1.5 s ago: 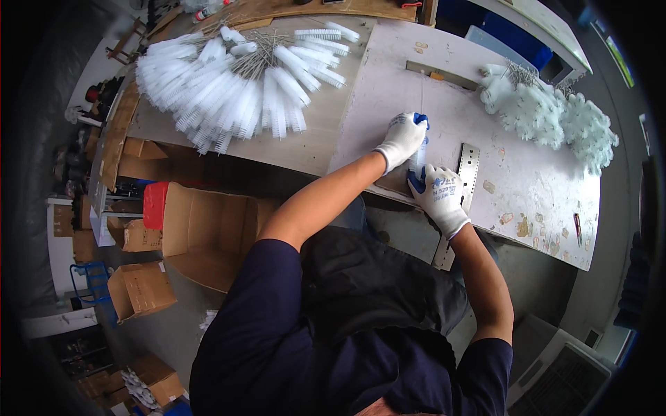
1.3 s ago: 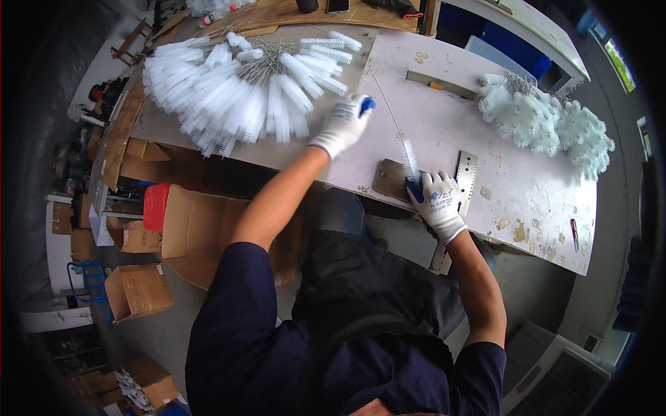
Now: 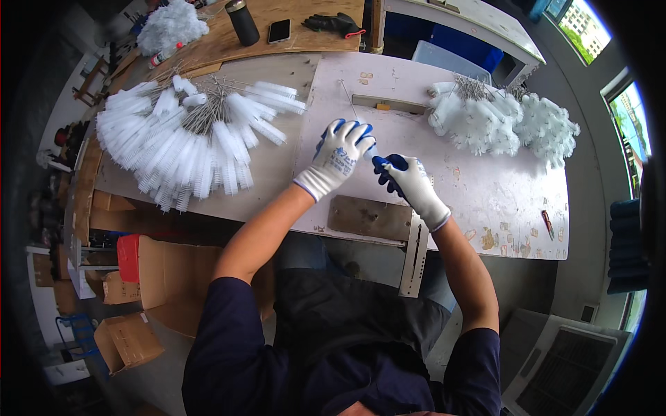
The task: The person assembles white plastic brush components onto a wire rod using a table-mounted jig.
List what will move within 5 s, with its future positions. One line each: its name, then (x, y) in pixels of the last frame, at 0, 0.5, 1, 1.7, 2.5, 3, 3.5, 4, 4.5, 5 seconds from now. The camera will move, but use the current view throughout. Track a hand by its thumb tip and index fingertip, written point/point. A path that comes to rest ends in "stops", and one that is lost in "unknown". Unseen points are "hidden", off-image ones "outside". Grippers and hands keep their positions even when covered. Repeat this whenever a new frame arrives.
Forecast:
white bristle wire brush: (367, 146) (363, 172) (366, 175) (367, 186) (399, 180) (384, 269) (356, 251) (346, 238) (351, 201) (391, 191)
left hand: (362, 149)/(371, 140) (361, 149)/(359, 144) (368, 146)/(376, 142) (376, 152)/(384, 146) (393, 155)/(396, 149) (379, 256)/(385, 256) (347, 242)/(344, 255) (317, 254)/(320, 242) (332, 170)/(340, 165) (393, 169)/(399, 175)
right hand: (384, 165)/(381, 171) (374, 208)/(379, 209) (379, 203)/(383, 204) (390, 207)/(391, 202) (384, 217)/(379, 207) (380, 226)/(383, 223) (368, 219)/(382, 216) (371, 229)/(381, 219) (365, 222)/(377, 215) (367, 233)/(376, 219)

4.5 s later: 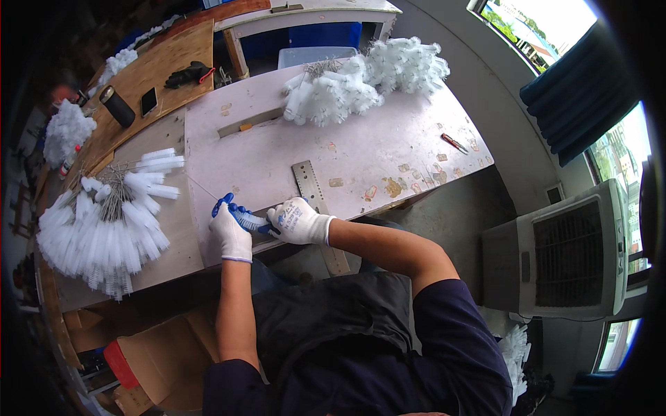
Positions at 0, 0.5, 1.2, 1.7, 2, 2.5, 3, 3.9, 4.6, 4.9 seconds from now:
white bristle wire brush: (242, 218) (274, 196) (273, 151) hidden hidden hidden hidden hidden hidden hidden
white bristle wire brush: (155, 155) (155, 155) (155, 155) (155, 155) (155, 155) (167, 143) (225, 186) (254, 196) (263, 187) (286, 177)
left hand: (226, 202)/(231, 195) (277, 175)/(285, 177) (148, 159)/(148, 145) (149, 163)/(149, 158) (160, 154)/(160, 141) (171, 140)/(178, 134) (248, 181)/(255, 168) (264, 175)/(269, 167) (273, 176)/(275, 175) (268, 164)/(266, 158)
right hand: (273, 231)/(281, 220) (281, 241)/(283, 225) (287, 186)/(292, 175) (313, 120)/(312, 133) (275, 167)/(275, 176) (292, 190)/(289, 197) (263, 196)/(266, 199) (275, 203)/(277, 194) (280, 221)/(275, 214) (275, 224)/(280, 216)

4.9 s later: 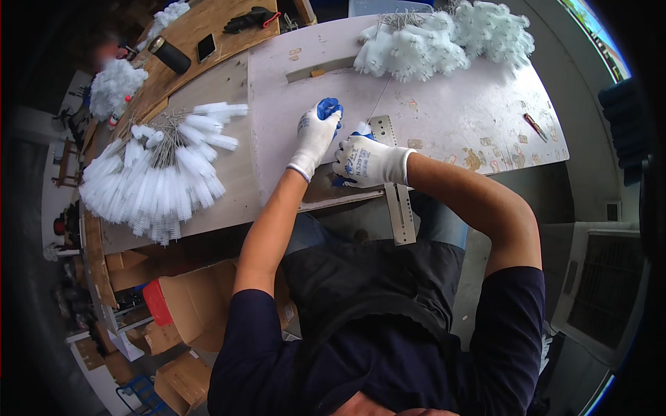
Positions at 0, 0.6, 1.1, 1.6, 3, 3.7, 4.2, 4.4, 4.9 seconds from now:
white bristle wire brush: (362, 131) (375, 217) (319, 207) (308, 194) (314, 157) (347, 53) stops
white bristle wire brush: hidden hidden hidden hidden hidden (232, 92) (277, 109) (296, 117) (316, 130)
white bristle wire brush: hidden hidden hidden hidden hidden hidden (259, 108) (288, 117) (313, 118)
left hand: (341, 114)/(339, 107) (378, 209)/(394, 211) (320, 211)/(325, 218) (296, 219)/(297, 208) (235, 102)/(230, 102) (227, 102)/(228, 92) (268, 104)/(275, 93) (287, 117)/(296, 106) (299, 126)/(298, 120)
right hand: (343, 179)/(349, 171) (345, 175)/(352, 174) (352, 192)/(357, 173) (348, 189)/(357, 176) (345, 182)/(352, 169) (384, 60)/(382, 72) (334, 112)/(336, 123) (308, 134)/(321, 134) (333, 149)/(337, 149)

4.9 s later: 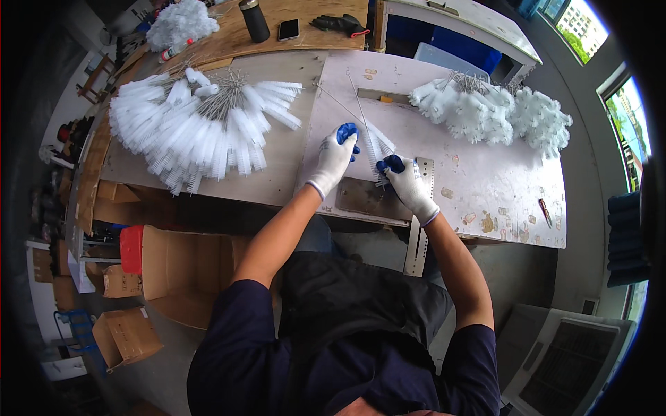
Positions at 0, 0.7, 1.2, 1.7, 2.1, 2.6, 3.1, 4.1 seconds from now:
white bristle wire brush: (371, 146) (377, 154) (380, 160) (383, 154) (384, 154) (386, 154) (390, 157) (417, 183)
white bristle wire brush: (378, 136) (378, 136) (378, 136) (378, 136) (385, 126) (311, 76) (324, 57) (324, 57)
left hand: (357, 136)/(356, 131) (382, 131)/(389, 132) (386, 134)/(395, 136) (390, 137)/(397, 141) (361, 116)/(369, 110) (343, 102)/(335, 90) (397, 141)/(400, 144) (387, 149)/(387, 140)
right hand: (380, 168)/(382, 170) (382, 171)/(386, 168) (391, 189)/(394, 164) (389, 200)/(382, 190) (383, 199)/(381, 190) (382, 200)/(380, 190) (384, 199)/(380, 189) (380, 204)/(381, 202)

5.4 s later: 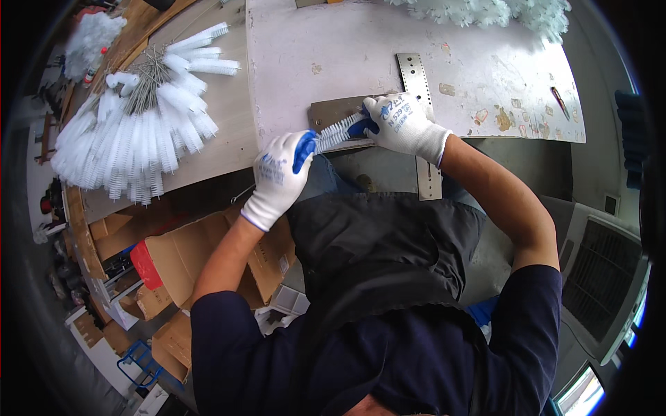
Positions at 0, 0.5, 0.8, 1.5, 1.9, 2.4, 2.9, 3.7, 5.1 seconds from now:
white bristle wire brush: (331, 136) (316, 116) (333, 99) (327, 92) (358, 60) outside stops
white bristle wire brush: hidden hidden hidden hidden hidden (199, 85) (248, 90) (326, 64) (352, 70)
white bristle wire brush: hidden hidden hidden hidden hidden hidden (191, 79) (199, 56) (211, 61)
left hand: (314, 149)/(309, 135) (287, 109)/(292, 101) (305, 72)/(308, 67) (258, 48)/(263, 52) (229, 61)/(222, 67) (216, 83)/(192, 75) (237, 80)/(245, 77) (203, 64)/(209, 62) (348, 40)/(356, 33)
right hand: (367, 128)/(373, 112) (358, 126)/(368, 113) (369, 125)/(378, 113) (353, 123)/(360, 112) (368, 102)/(377, 89) (406, 27)/(401, 33) (348, 89)/(353, 87) (355, 82)/(364, 90) (380, 119)/(361, 88)

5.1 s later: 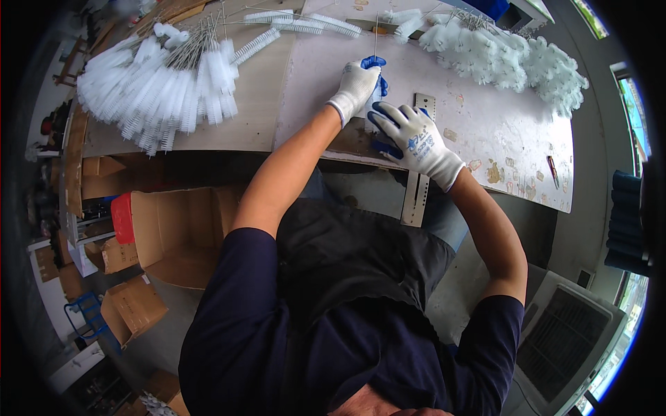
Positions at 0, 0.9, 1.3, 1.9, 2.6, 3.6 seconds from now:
white bristle wire brush: (375, 96) (407, 103) (418, 153) (378, 188) (343, 149) (342, 115)
left hand: (379, 69)/(388, 65) (381, 58)/(374, 48) (349, 122)/(353, 112) (379, 181)/(389, 189) (325, 156)/(323, 152) (325, 85)/(332, 78)
right hand: (386, 145)/(378, 114) (380, 144)/(382, 134) (375, 148)/(386, 146) (370, 139)/(382, 149) (379, 153)/(384, 139) (369, 150)/(380, 139)

